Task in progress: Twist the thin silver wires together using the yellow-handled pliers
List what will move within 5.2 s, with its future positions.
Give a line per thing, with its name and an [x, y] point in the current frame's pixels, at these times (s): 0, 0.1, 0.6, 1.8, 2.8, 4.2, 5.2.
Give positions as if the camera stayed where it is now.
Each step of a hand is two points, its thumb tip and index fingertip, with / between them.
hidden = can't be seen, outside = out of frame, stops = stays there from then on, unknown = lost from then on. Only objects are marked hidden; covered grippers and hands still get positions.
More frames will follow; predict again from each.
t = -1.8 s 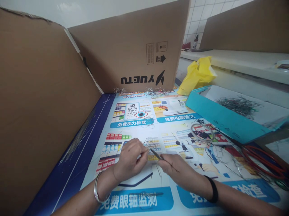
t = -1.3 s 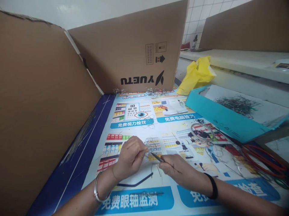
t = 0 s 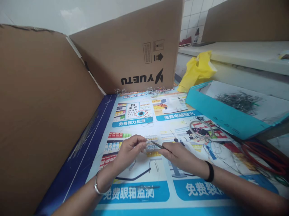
needle-nose pliers: [162, 147] [161, 148] [164, 144] [161, 139] [160, 141] [160, 141] [163, 140]
right hand: [158, 150]/[166, 157] [159, 150]/[166, 157] [160, 146]/[166, 152] [158, 142]/[165, 143] [158, 143]/[164, 144] [157, 143]/[164, 143] [161, 142]/[167, 143]

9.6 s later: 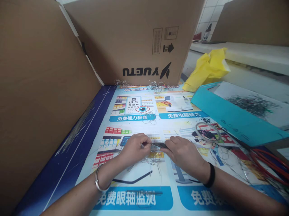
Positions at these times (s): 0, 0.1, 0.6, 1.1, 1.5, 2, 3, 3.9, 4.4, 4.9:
needle-nose pliers: [163, 146] [163, 146] [163, 146] [163, 146] [163, 145] [164, 145] [164, 146] [167, 144] [169, 140] [168, 142]
twisted silver wire bundle: [151, 154] [151, 154] [151, 154] [152, 154] [152, 154] [153, 151] [153, 149] [151, 147] stops
left hand: [147, 145]/[150, 149] [147, 145]/[149, 149] [148, 145]/[150, 150] [148, 146]/[150, 150] [149, 144]/[150, 150] [148, 145]/[150, 149] [147, 145]/[148, 149] [144, 143]/[145, 145] [144, 141]/[145, 144] [144, 140]/[145, 143]
right hand: [162, 148]/[169, 149] [162, 149]/[168, 149] [163, 149]/[169, 147] [167, 147]/[170, 146] [165, 148]/[170, 147] [164, 148]/[170, 147] [164, 148]/[169, 147] [166, 147]/[171, 145] [167, 143]/[172, 142] [167, 145]/[172, 145]

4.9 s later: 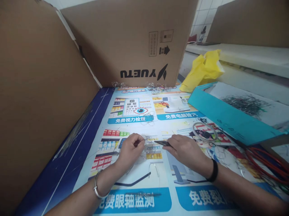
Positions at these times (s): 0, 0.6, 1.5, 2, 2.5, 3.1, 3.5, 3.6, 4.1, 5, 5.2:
needle-nose pliers: [166, 143] [165, 145] [164, 145] [164, 145] [162, 145] [162, 145] [162, 145] [162, 145] [163, 144] [161, 146] [161, 147]
twisted silver wire bundle: [148, 147] [147, 147] [148, 147] [151, 149] [152, 152] [152, 153] stops
left hand: [142, 142]/[143, 145] [141, 142]/[143, 144] [142, 143]/[144, 146] [146, 145]/[149, 142] [148, 145]/[151, 146] [147, 146]/[149, 147] [149, 145]/[154, 146] [150, 145]/[154, 147] [151, 145]/[152, 149] [146, 147]/[149, 149] [146, 148]/[150, 148]

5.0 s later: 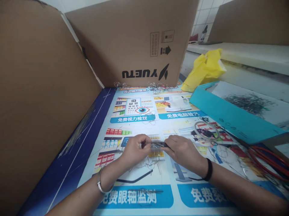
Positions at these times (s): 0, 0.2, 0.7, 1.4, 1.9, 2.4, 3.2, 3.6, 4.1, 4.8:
twisted silver wire bundle: [153, 152] [153, 153] [152, 153] [152, 152] [152, 154] [152, 155] [152, 156] [149, 160] [149, 162] [149, 159]
left hand: [148, 145]/[151, 147] [148, 146]/[152, 146] [148, 145]/[152, 146] [146, 145]/[152, 146] [147, 144]/[152, 146] [148, 145]/[153, 147] [150, 145]/[154, 149] [151, 148]/[155, 153] [152, 151]/[155, 156] [150, 147]/[155, 150]
right hand: [162, 147]/[168, 148] [161, 147]/[168, 148] [161, 148]/[167, 149] [162, 148]/[168, 148] [163, 147]/[169, 146] [164, 149]/[170, 147] [164, 149]/[171, 147] [164, 150]/[170, 147] [166, 152]/[170, 149] [164, 150]/[170, 147]

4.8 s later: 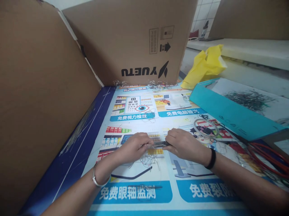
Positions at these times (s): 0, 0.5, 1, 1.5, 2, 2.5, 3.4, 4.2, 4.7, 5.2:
needle-nose pliers: [164, 144] [162, 146] [161, 148] [162, 148] [168, 139] [170, 161] [168, 169] [163, 161] [159, 154] [163, 147]
twisted silver wire bundle: [149, 156] [148, 158] [147, 160] [147, 159] [146, 141] [144, 140] [147, 141] [146, 141] [146, 141] [144, 142]
bent silver wire piece: [154, 162] [154, 162] [154, 162] [154, 162] [154, 162] [154, 162] [154, 162] [147, 163] [143, 156] [148, 146]
left hand: [149, 144]/[154, 147] [150, 146]/[154, 152] [150, 148]/[153, 155] [150, 147]/[154, 153] [144, 134]/[147, 136] [141, 132]/[145, 133] [144, 133]/[147, 134] [144, 133]/[148, 133] [145, 135]/[149, 133] [144, 137]/[149, 132]
right hand: [163, 147]/[169, 144] [163, 150]/[167, 146] [163, 152]/[168, 146] [163, 151]/[167, 147] [166, 143]/[171, 141] [170, 164]/[179, 164] [169, 174]/[178, 173] [165, 166]/[170, 163] [159, 158]/[165, 157] [162, 151]/[167, 153]

